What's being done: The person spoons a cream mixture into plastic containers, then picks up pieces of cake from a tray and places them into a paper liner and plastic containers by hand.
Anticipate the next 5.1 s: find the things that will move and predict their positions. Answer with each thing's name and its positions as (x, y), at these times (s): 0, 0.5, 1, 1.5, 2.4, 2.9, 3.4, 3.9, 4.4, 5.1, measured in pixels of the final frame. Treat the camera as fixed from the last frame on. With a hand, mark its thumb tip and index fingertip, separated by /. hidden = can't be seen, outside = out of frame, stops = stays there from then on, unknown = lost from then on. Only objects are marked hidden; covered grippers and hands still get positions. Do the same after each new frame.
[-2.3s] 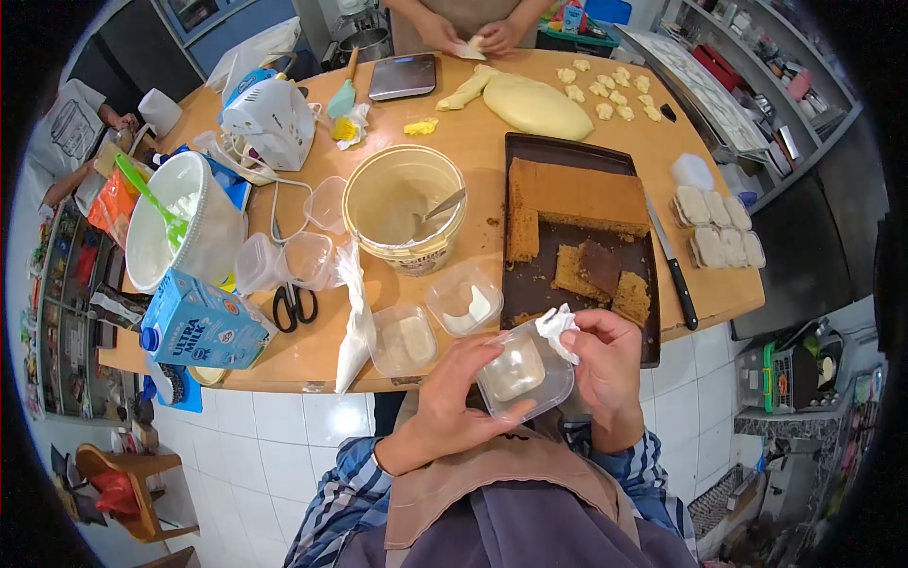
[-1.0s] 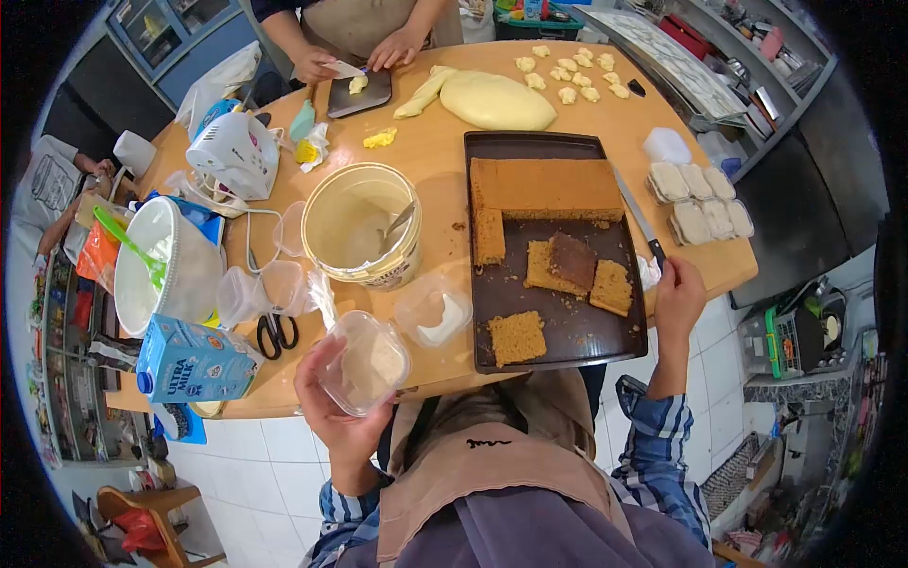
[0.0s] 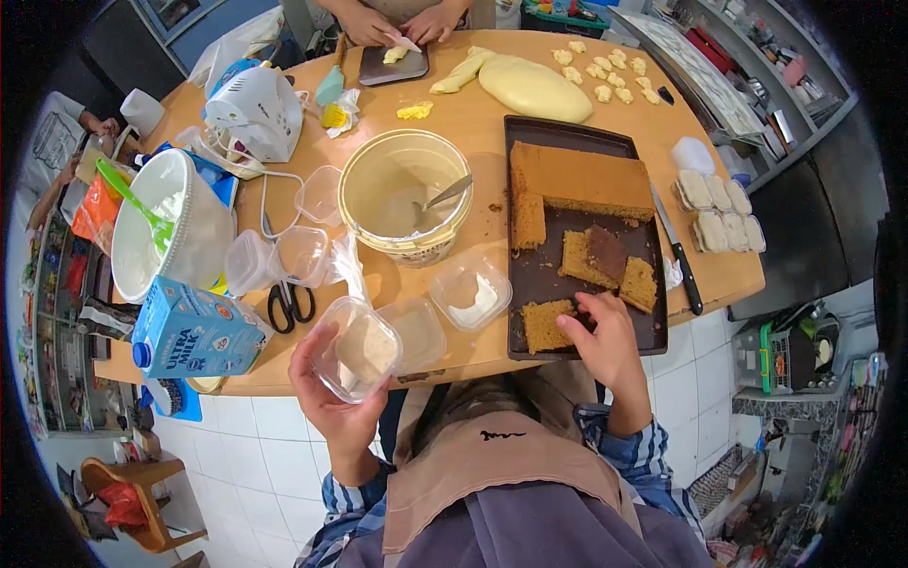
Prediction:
clear square plastic container: (355, 351) (366, 353) (389, 353) (467, 356) (508, 364) (502, 366) (491, 361) (492, 363) (483, 361) (484, 361)
square slice of brown cake: (548, 325) (547, 326) (547, 331) (565, 320) (515, 368) (506, 370) (493, 364) stops
left hand: (389, 376)/(312, 331) (395, 379)/(322, 334) (418, 385)/(344, 332) (481, 391)/(432, 330) (500, 397)/(478, 330) (500, 399)/(480, 334) (494, 392)/(468, 331) (492, 393)/(468, 335) (491, 391)/(462, 334) (488, 391)/(458, 334)
right hand: (563, 322)/(579, 300) (554, 321)/(570, 303) (544, 334)/(558, 313) (564, 318)/(572, 288) (516, 372)/(504, 326) (503, 373)/(490, 330) (501, 369)/(487, 304) (537, 347)/(491, 296) (522, 347)/(478, 299) (507, 360)/(490, 298)

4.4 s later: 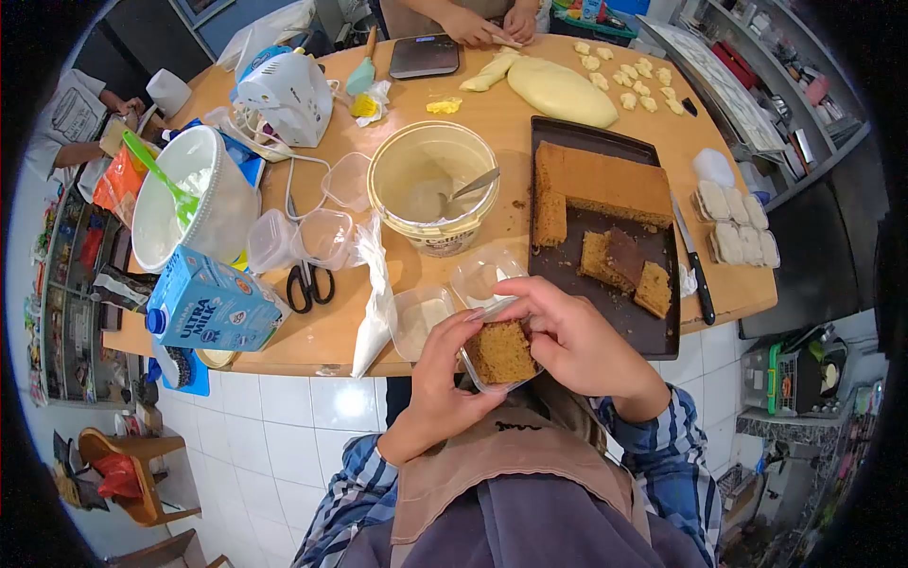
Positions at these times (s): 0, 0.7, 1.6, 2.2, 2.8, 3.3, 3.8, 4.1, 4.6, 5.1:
clear square plastic container: (499, 349) (500, 350) (492, 351) (475, 350) (495, 347) (503, 345) (518, 378) (513, 357) stops
square slice of brown cake: (501, 352) (505, 350) (496, 352) (474, 356) (489, 344) (501, 342) (515, 371) (508, 353) stops
left hand: (504, 381)/(481, 321) (501, 381)/(477, 320) (500, 379)/(472, 321) (491, 375)/(448, 321) (501, 382)/(459, 320) (514, 384)/(467, 320) (463, 325)/(536, 327) (462, 317)/(529, 317) (463, 323)/(517, 307) (469, 327)/(520, 313)
right hand: (538, 338)/(499, 286) (523, 348)/(510, 287) (529, 342)/(497, 277) (514, 339)/(495, 266) (537, 351)/(536, 326) (544, 341)/(542, 318) (563, 353)/(555, 332) (616, 320)/(618, 309) (558, 355)/(550, 322) (546, 361)/(538, 327)

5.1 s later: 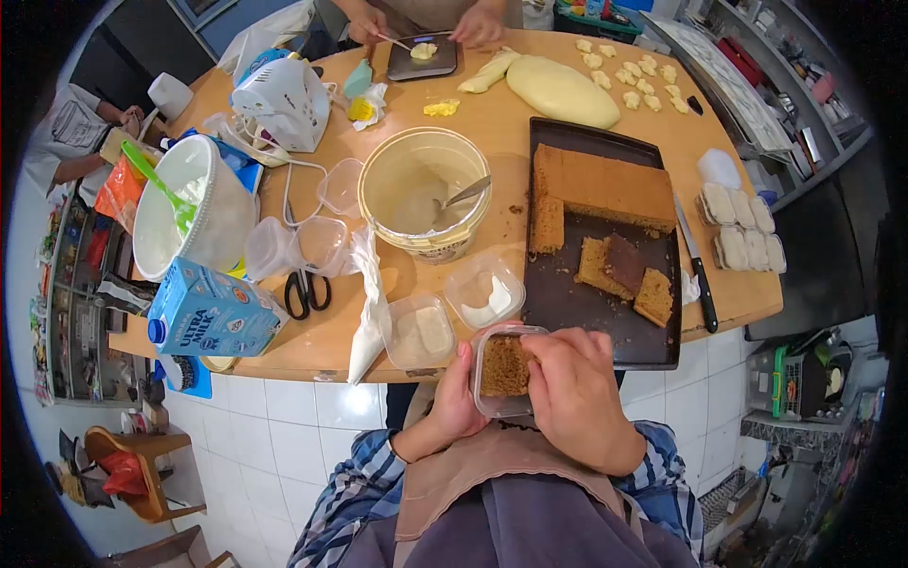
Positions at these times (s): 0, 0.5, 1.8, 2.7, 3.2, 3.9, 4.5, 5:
clear square plastic container: (506, 371) (506, 371) (519, 386) (520, 386) (520, 382) (522, 391) (516, 351) (530, 342)
square slice of brown cake: (504, 366) (503, 367) (513, 381) (516, 383) (513, 380) (517, 385) (512, 356) (523, 347)
left hand: (460, 338)/(513, 324) (461, 334)/(522, 327) (473, 339)/(531, 344) (486, 340)/(538, 349) (480, 339)/(540, 350) (484, 345)/(543, 358) (484, 317)/(541, 337) (495, 310)/(551, 334)
right hand: (535, 376)/(527, 343) (550, 375)/(535, 342) (522, 359)/(525, 333) (523, 353)/(529, 339) (539, 357)/(542, 344) (549, 370)/(548, 355) (549, 400)/(531, 377) (548, 396)/(536, 371)

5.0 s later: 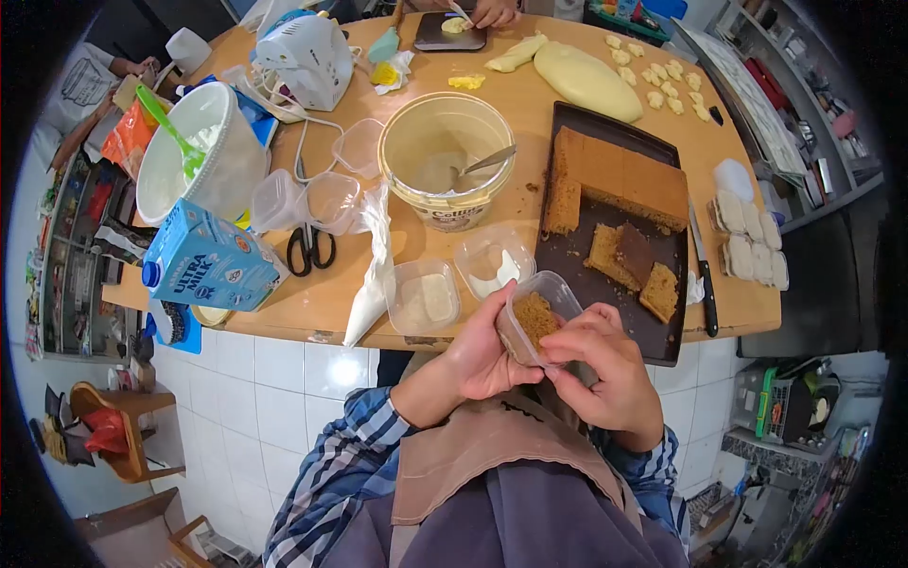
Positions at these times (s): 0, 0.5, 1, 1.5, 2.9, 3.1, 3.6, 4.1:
clear square plastic container: (538, 318) (539, 321) (530, 336) (528, 343) (515, 336) (514, 338) (515, 337) (520, 345)
square slice of brown cake: (532, 321) (532, 321) (521, 334) (523, 344) (509, 333) (507, 333) (509, 329) (516, 337)
left hand: (506, 282)/(560, 312) (495, 285)/(552, 308) (479, 283)/(544, 305) (488, 292)/(542, 309) (473, 283)/(537, 301) (473, 282)/(536, 300) (474, 280)/(542, 301) (483, 288)/(540, 306)
right hand: (554, 373)/(546, 345) (552, 392)/(545, 355) (553, 408)/(557, 342) (541, 384)/(543, 321) (546, 408)/(547, 363) (539, 410)/(537, 366) (525, 412)/(517, 369) (522, 400)/(518, 358)

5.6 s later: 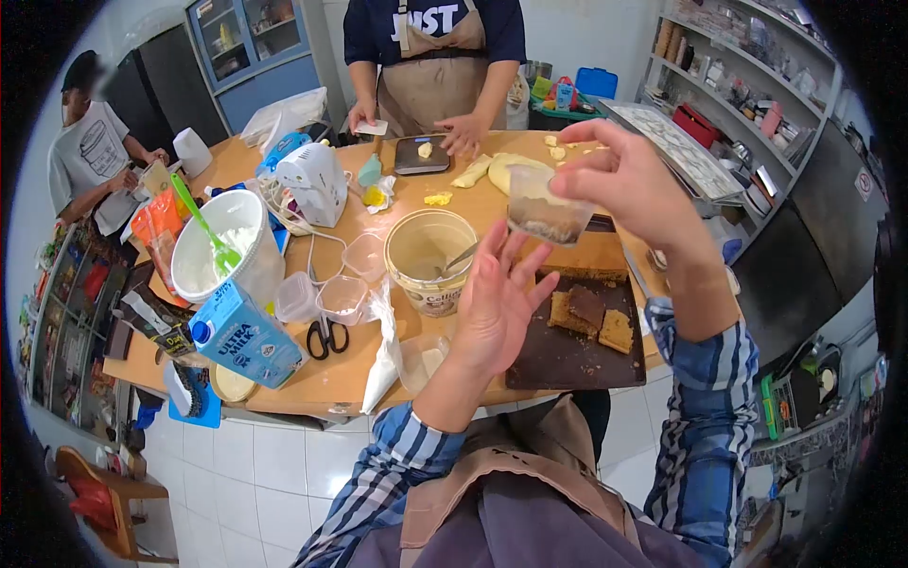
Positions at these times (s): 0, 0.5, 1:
clear square plastic container: (548, 206) (502, 263) (529, 295)
square slice of brown cake: (546, 217) (504, 266) (525, 295)
left hand: (480, 251)/(508, 219) (441, 250)/(503, 230) (472, 276)/(537, 268)
right hand: (557, 185)/(560, 145) (563, 285)/(538, 236) (561, 324)/(531, 277)

